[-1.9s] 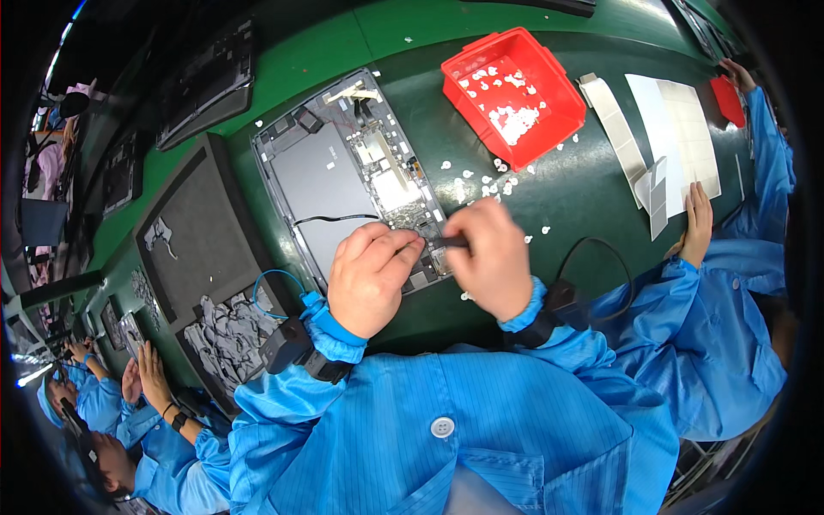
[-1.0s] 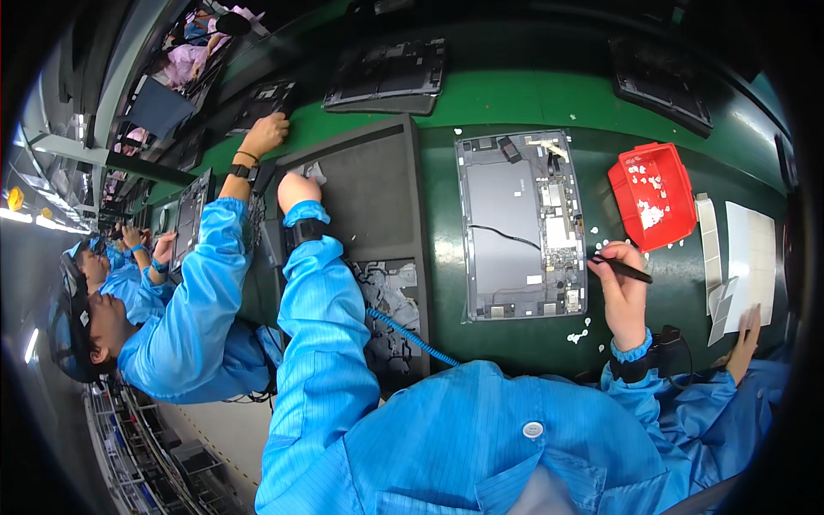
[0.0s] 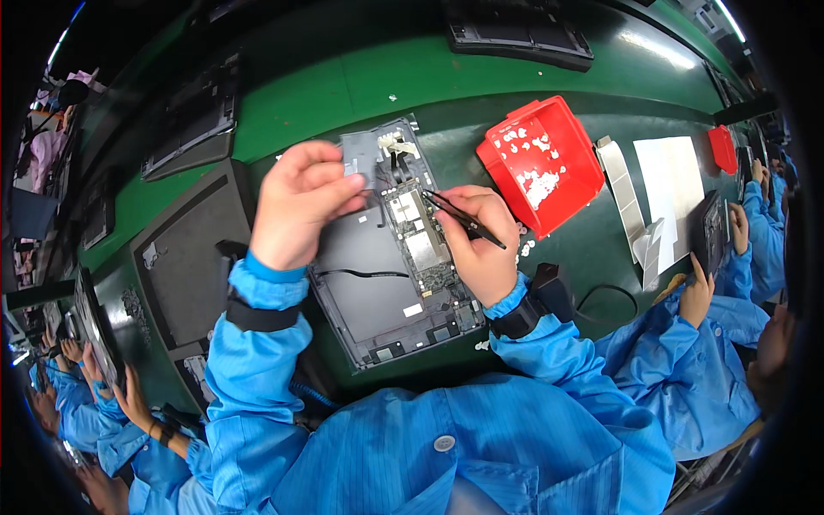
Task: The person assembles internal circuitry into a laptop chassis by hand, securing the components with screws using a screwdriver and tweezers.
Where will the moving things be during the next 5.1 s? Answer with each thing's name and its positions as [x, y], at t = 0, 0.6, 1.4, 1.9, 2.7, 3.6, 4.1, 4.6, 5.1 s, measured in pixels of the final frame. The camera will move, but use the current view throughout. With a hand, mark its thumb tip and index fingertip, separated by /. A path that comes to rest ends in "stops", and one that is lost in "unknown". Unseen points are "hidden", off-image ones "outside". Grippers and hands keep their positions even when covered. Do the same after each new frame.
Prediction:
black tweezers: [466, 220] [486, 206] [484, 210] [479, 212] [461, 227] [482, 266] [503, 247] [485, 242] [488, 251]
open gray laptop chassis: [384, 251] [384, 251] [384, 251] [384, 251] [384, 251] [384, 251] [338, 207] [229, 94] [174, 159]
open gray laptop chassis: [518, 28] [518, 28] [518, 28] [518, 28] [518, 28] [518, 28] [518, 28] [518, 28] [435, 14]
small gray plate with cable: [359, 156] [375, 150] [380, 141] [386, 144] [395, 159] hidden hidden hidden hidden
left hand: [350, 175]/[344, 156] [380, 168]/[381, 164] [387, 164]/[378, 147] [392, 167]/[377, 148] [399, 182]/[376, 149] [324, 247]/[279, 209] [258, 167]/[277, 165] [220, 95]/[204, 108] [380, 30]/[330, 43]
right hand: [441, 215]/[454, 204] [465, 202]/[474, 197] [458, 203]/[468, 200] [452, 203]/[466, 206] [439, 215]/[456, 218] [458, 250]/[464, 236] [477, 234]/[474, 218] [463, 239]/[463, 220] [464, 242]/[466, 222]

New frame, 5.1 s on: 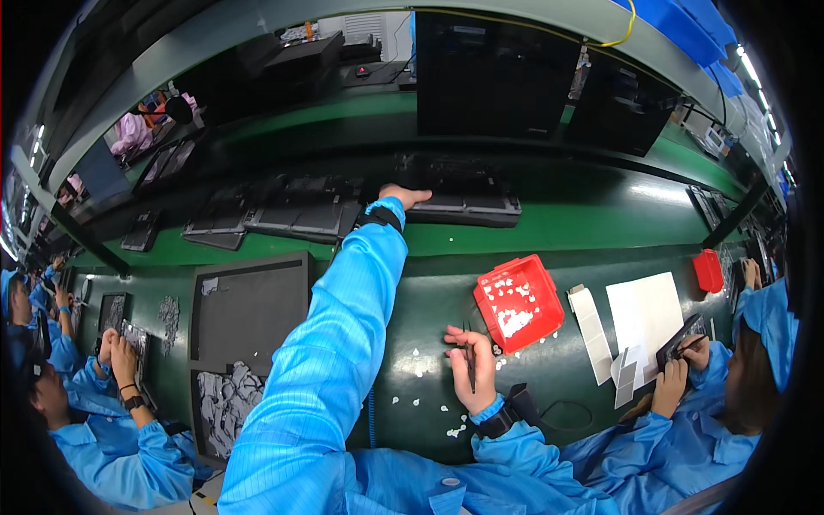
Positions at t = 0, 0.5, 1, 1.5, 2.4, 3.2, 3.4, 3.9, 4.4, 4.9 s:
black tweezers: [470, 360] [522, 376] [518, 378] [466, 389] [498, 385] [469, 404] [465, 407] [460, 413] [449, 417] [437, 415]
open gray laptop chassis: [460, 189] [396, 246] [394, 346] stops
left hand: [426, 190]/[389, 190] [327, 189]/[329, 208] [393, 299]/[395, 288] [434, 387]/[437, 379] [422, 389]/[426, 385] [418, 400]/[423, 394] [417, 406]/[425, 400] [418, 408]/[425, 396] stops
right hand: [453, 352]/[456, 337] [518, 351]/[529, 337] [513, 358]/[501, 348] [445, 386]/[448, 382] [475, 381]/[482, 375] [445, 402]/[455, 396] [442, 404]/[454, 399] [441, 407]/[449, 402] [452, 411]/[452, 402] [456, 408]/[456, 405]

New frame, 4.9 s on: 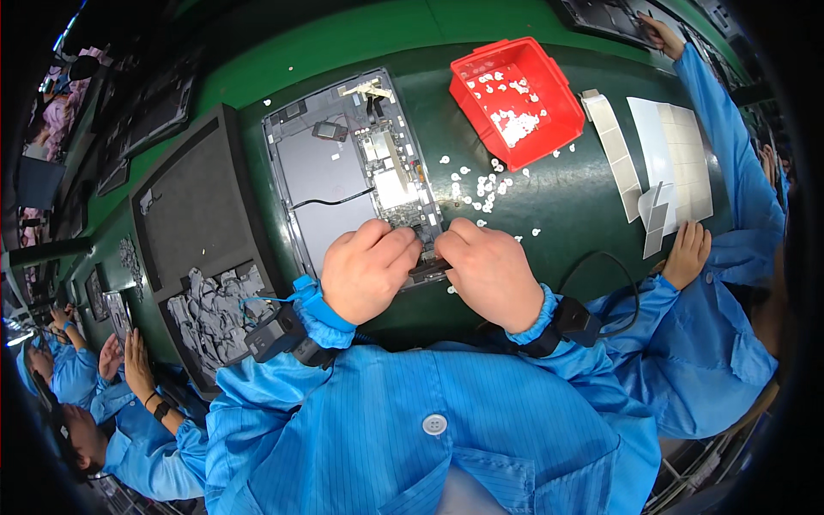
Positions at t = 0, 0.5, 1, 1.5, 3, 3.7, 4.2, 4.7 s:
black tweezers: [430, 269] [423, 266] [498, 191] [522, 200] [456, 148] [458, 151] [455, 157] [451, 162]
small gray plate with cable: [147, 201] [147, 201] [153, 198] [160, 194] [353, 103] [362, 101] stops
left hand: [398, 266]/[417, 244] [234, 212]/[252, 181] [151, 201]/[144, 209] [161, 187]/[157, 197] [367, 109]/[364, 93] [373, 112]/[361, 95] [370, 117]/[356, 98] [376, 114]/[357, 95]
right hand: [455, 257]/[454, 253] [453, 256]/[450, 251] [497, 198]/[499, 190] [491, 190]/[494, 173] [438, 145]/[449, 140] [440, 145]/[448, 146] [432, 153]/[448, 149] [429, 155]/[445, 153]

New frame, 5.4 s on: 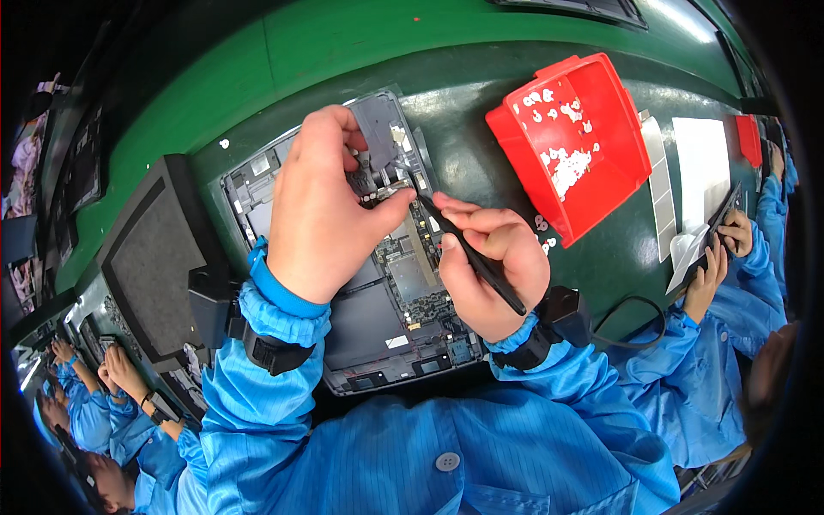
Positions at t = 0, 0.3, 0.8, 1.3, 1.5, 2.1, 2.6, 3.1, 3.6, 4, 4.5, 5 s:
black tweezers: [474, 256] [479, 250] [581, 313] [598, 308] [500, 319] [497, 315] [481, 207] [399, 279] [365, 260] [450, 227] [468, 202] [606, 336]
open gray laptop chassis: [360, 251] [360, 251] [360, 251] [360, 251] [351, 230] [301, 146] [197, 52] [181, 46] [114, 121] stops
open gray laptop chassis: [573, 6] [573, 6] [573, 6] [573, 6] [573, 6] [573, 6] [573, 6] [573, 6] outside outside outside [355, 251]
left hand: [395, 190]/[358, 123] [371, 189]/[349, 142] [365, 187]/[358, 175] [449, 197]/[467, 169] [303, 114]/[273, 95] [191, 42]/[205, 74] [101, 124]/[114, 139] [159, 46]/[157, 41] outside outside outside [264, 114]/[272, 107]
right hand: [444, 239]/[473, 243] [445, 237]/[479, 235] [547, 298]/[590, 299] [580, 302]/[593, 293] [482, 356]/[494, 338] [471, 339]/[480, 323] [477, 260]/[462, 241] [419, 334]/[401, 303] [386, 313]/[368, 278] [436, 271]/[442, 228] [452, 241]/[452, 212] [567, 321]/[589, 338]

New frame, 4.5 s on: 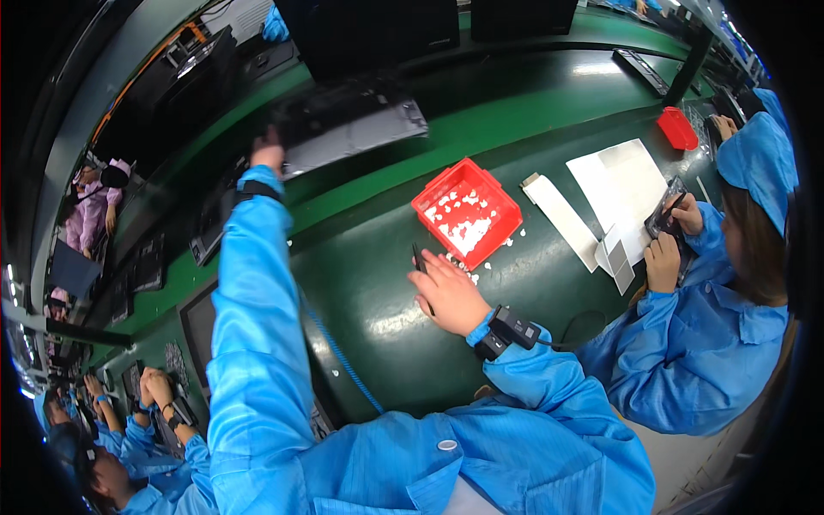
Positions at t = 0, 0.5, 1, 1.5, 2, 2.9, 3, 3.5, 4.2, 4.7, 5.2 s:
black tweezers: [421, 270] [490, 297] [488, 322] [445, 348] [439, 349] [470, 336] [468, 334] [463, 345] [464, 356] [473, 351] [467, 361]
open gray laptop chassis: [348, 125] [359, 309] [371, 312] stops
left hand: [276, 145]/[257, 136] [307, 233]/[310, 231] [399, 317]/[404, 309] [411, 353]/[412, 346] [414, 347]/[415, 342] [411, 350]/[414, 341] [411, 351]/[413, 343] [412, 355]/[412, 347] [417, 374]/[423, 356] stops
right hand: [418, 298]/[411, 277] [464, 298]/[468, 294] [461, 306]/[459, 307] [429, 346]/[431, 341] [432, 343]/[436, 336] [458, 343]/[459, 327] [457, 343]/[458, 328] [450, 352]/[458, 343] [449, 359]/[458, 351] [456, 359]/[465, 349] [451, 366]/[461, 357]

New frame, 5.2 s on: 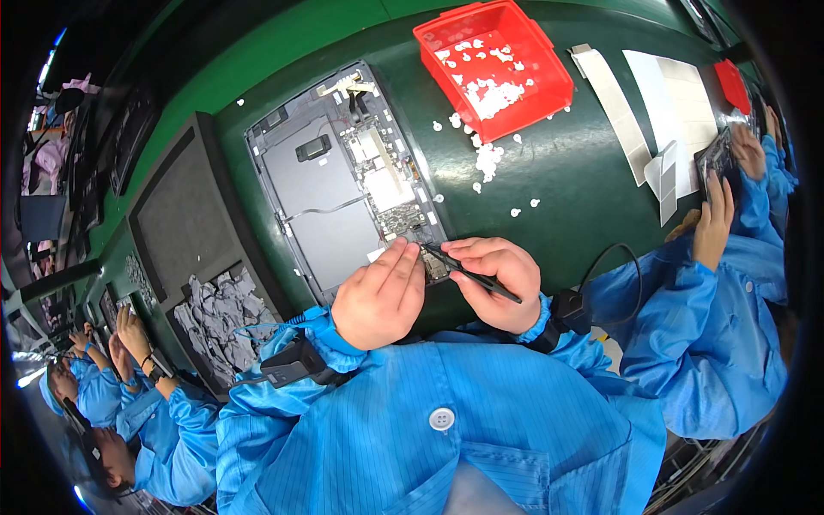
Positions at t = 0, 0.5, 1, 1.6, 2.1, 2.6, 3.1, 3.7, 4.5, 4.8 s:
black tweezers: [474, 274] [467, 277] [479, 252] [512, 243] [318, 82] [385, 87] [374, 215] [366, 374] [485, 189] [471, 170]
small gray plate with cable: hidden hidden hidden hidden hidden hidden hidden hidden [208, 310] [337, 351]
black foam parts tray: [200, 255] [200, 255] [200, 255] [220, 259] [236, 234] [259, 191] [248, 233] [233, 265] [217, 292] [217, 292]
left hand: [409, 277]/[417, 261] [407, 284]/[413, 270] [176, 330]/[166, 334] [172, 315]/[170, 314] [122, 252]/[116, 243] [98, 242]/[76, 231] [260, 336]/[231, 316] [212, 353]/[192, 336] [218, 331]/[212, 330] [332, 351]/[316, 364]
right hand: [452, 276]/[468, 267] [447, 273]/[460, 266] [462, 255]/[467, 242] [470, 232]/[460, 231] [293, 148]/[306, 87] [354, 130]/[363, 127] [317, 312]/[320, 286] [332, 384]/[341, 383] [447, 196]/[457, 182] [436, 178]/[450, 153]

